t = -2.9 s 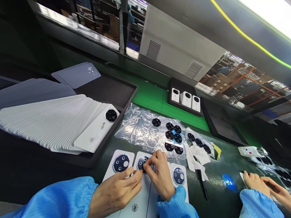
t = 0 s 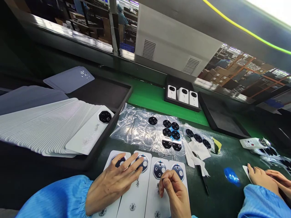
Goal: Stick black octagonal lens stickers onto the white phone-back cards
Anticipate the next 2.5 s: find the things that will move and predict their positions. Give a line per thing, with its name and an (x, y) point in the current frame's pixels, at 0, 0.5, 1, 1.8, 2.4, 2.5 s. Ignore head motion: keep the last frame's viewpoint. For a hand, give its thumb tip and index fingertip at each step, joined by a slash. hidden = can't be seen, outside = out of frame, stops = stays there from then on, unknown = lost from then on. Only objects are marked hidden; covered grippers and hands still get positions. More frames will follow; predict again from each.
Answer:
small black sticker piece: (161, 178) (157, 178) (155, 178) (139, 168) stops
right hand: (165, 174)/(161, 182) (160, 179)/(157, 177) (158, 178)/(154, 179) (146, 180)/(140, 177) stops

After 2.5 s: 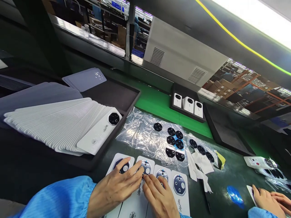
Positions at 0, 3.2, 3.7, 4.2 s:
small black sticker piece: (143, 176) hidden (173, 203) (171, 187)
right hand: (150, 190)/(141, 185) outside/(233, 215) (175, 205)/(173, 206) (169, 190)/(171, 187)

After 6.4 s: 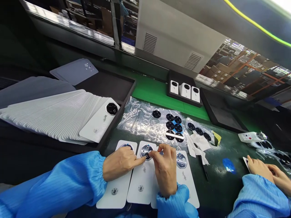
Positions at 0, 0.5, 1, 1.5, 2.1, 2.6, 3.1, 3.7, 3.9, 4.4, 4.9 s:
small black sticker piece: (148, 155) (147, 156) (147, 157) (148, 157) (147, 157) (146, 156) (145, 156) (145, 157) (173, 164) (169, 160) (151, 148)
left hand: (136, 155)/(144, 157) (137, 154)/(144, 157) (138, 155)/(144, 156) (136, 155)/(145, 157) (136, 154)/(145, 156) (136, 153)/(145, 155) (136, 153)/(145, 155) (135, 153)/(144, 155) (134, 153)/(144, 155) (135, 152)/(142, 152) (134, 151)/(143, 151)
right hand: (154, 151)/(148, 154) (153, 149)/(148, 155) (153, 151)/(148, 156) (153, 151)/(147, 157) (156, 160)/(148, 158) (157, 163)/(147, 164) (155, 160)/(148, 163) (157, 160)/(149, 163) (176, 159)/(172, 166) (171, 162)/(169, 160) (154, 147)/(151, 148)

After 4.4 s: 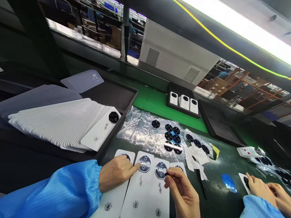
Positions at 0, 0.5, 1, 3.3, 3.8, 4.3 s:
small black sticker piece: (166, 174) (149, 160) (141, 164) hidden hidden (192, 190)
left hand: (132, 163)/(140, 164) (131, 162)/(140, 163) (130, 162)/(138, 163) (202, 187)/(198, 202) unknown
right hand: (168, 176)/(166, 174) (152, 159)/(149, 159) (147, 158)/(140, 162) (227, 182)/(217, 173) (241, 171)/(234, 173) (189, 189)/(190, 189)

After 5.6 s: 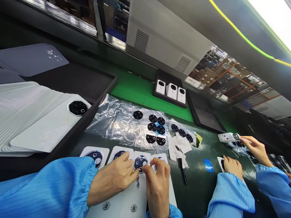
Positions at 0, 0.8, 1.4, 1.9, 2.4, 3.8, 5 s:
small black sticker piece: (141, 170) (140, 170) (141, 170) (158, 174) hidden (143, 187) (154, 189)
left hand: (134, 166)/(136, 169) (133, 167)/(135, 170) (133, 166)/(134, 171) (133, 168)/(136, 171) (139, 204)/(126, 213) (139, 182)/(137, 191) (145, 168)/(142, 169)
right hand: (149, 169)/(143, 168) (148, 169)/(142, 168) (148, 170)/(142, 170) (162, 173)/(156, 177) (143, 202)/(138, 214) (147, 184)/(141, 192) (159, 188)/(153, 194)

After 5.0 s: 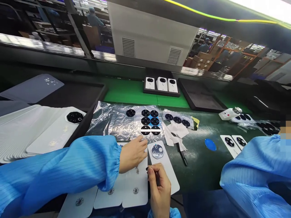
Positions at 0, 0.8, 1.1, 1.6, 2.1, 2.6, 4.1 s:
small black sticker piece: (147, 169) (149, 170) (149, 170) (151, 174) (149, 165) (144, 156) (135, 156)
left hand: (142, 156)/(139, 157) (127, 159)/(138, 157) (127, 159)/(139, 156) (126, 158)/(136, 157) (125, 156)/(131, 156) (127, 154)/(134, 156) (128, 154)/(132, 157)
right hand: (151, 167)/(147, 174) (152, 172)/(148, 171) (152, 171)/(148, 170) (155, 170)/(150, 182) (151, 164)/(149, 166) (146, 155)/(144, 157) (142, 150)/(137, 157)

